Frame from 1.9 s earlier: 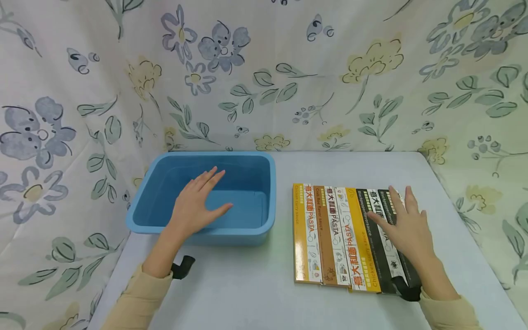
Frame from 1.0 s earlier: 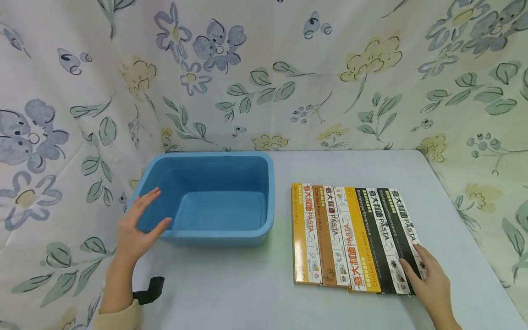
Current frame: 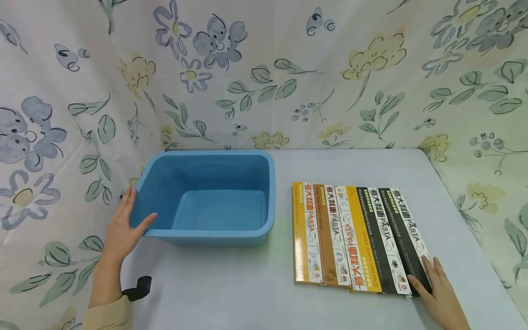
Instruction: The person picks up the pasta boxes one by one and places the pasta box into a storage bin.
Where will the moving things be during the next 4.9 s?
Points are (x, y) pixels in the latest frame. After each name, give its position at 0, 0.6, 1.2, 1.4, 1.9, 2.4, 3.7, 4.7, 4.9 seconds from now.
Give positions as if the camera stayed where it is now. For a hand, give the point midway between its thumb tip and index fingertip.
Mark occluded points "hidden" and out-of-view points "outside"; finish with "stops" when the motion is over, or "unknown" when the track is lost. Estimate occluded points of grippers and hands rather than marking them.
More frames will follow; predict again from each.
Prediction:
black and white pasta box: (404, 237) (406, 238) (410, 237) (414, 236) (407, 217) (369, 202) (291, 195) (230, 199) (217, 203)
right hand: (421, 264) (426, 267) (433, 265) (437, 260) (436, 244) (400, 231) (324, 213) (262, 203) (248, 201)

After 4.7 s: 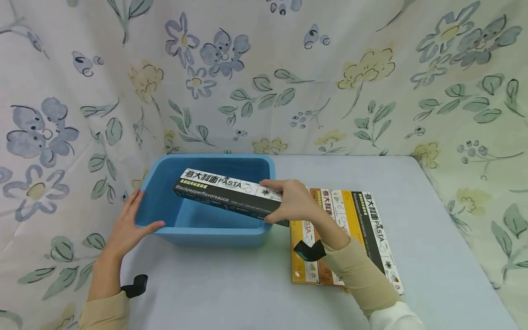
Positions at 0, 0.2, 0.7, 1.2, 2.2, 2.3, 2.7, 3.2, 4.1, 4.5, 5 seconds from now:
black and white pasta box: (233, 195) (220, 199) (219, 211) (204, 212) (213, 220) (213, 221) stops
right hand: (262, 201) (248, 200) (228, 203) (210, 206) (225, 218) (226, 219) (219, 209) (218, 190) (251, 167) (275, 172) (304, 186)

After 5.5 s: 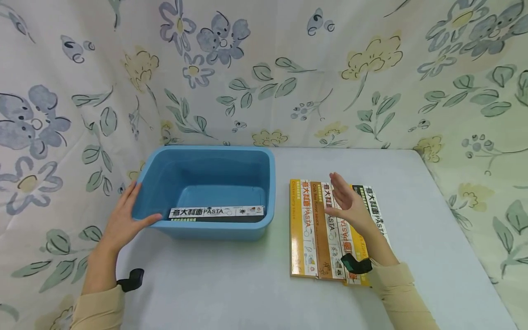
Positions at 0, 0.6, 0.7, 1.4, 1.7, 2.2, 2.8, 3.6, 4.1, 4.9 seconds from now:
right hand: (330, 191) (361, 210) (365, 215) (392, 246) (392, 256) (387, 259) (391, 257) (390, 255) (394, 251) (398, 245)

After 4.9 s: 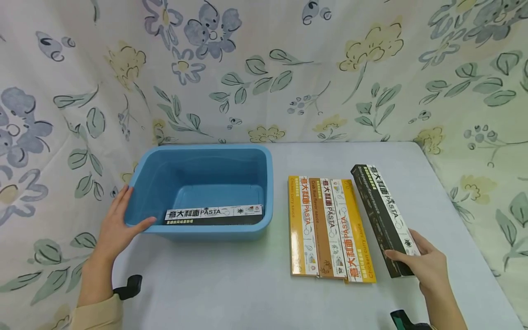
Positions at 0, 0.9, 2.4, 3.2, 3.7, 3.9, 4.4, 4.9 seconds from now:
black and white pasta box: (384, 218) (362, 208) (289, 190) (248, 177) (228, 182) (224, 185) (216, 183) (211, 188)
right hand: (399, 241) (380, 231) (316, 206) (277, 183) (247, 180) (239, 181) (222, 179) (216, 185)

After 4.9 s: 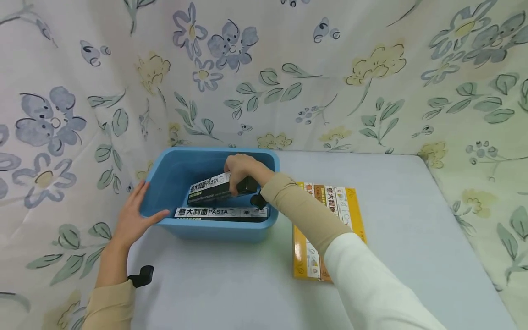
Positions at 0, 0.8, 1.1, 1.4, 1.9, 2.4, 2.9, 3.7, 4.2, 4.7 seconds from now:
right hand: (227, 185) (232, 172) (233, 166) (247, 150) (296, 174) (317, 197) (346, 220) (364, 255) (359, 267) (364, 266)

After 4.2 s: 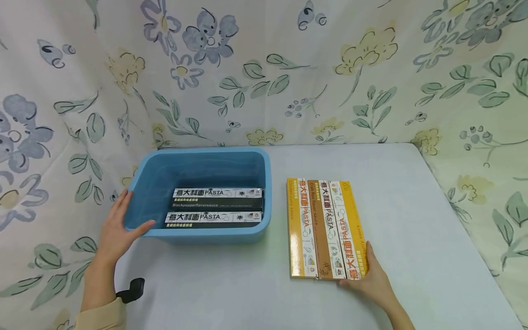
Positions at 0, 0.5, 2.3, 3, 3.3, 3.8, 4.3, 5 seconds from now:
yellow and white pasta box: (349, 228) (348, 228) (335, 213) (315, 222) (298, 227) (269, 223) (248, 215) (202, 205)
right hand: (356, 263) (361, 262) (357, 240) (346, 237) (334, 236) (315, 233) (296, 222) (255, 206)

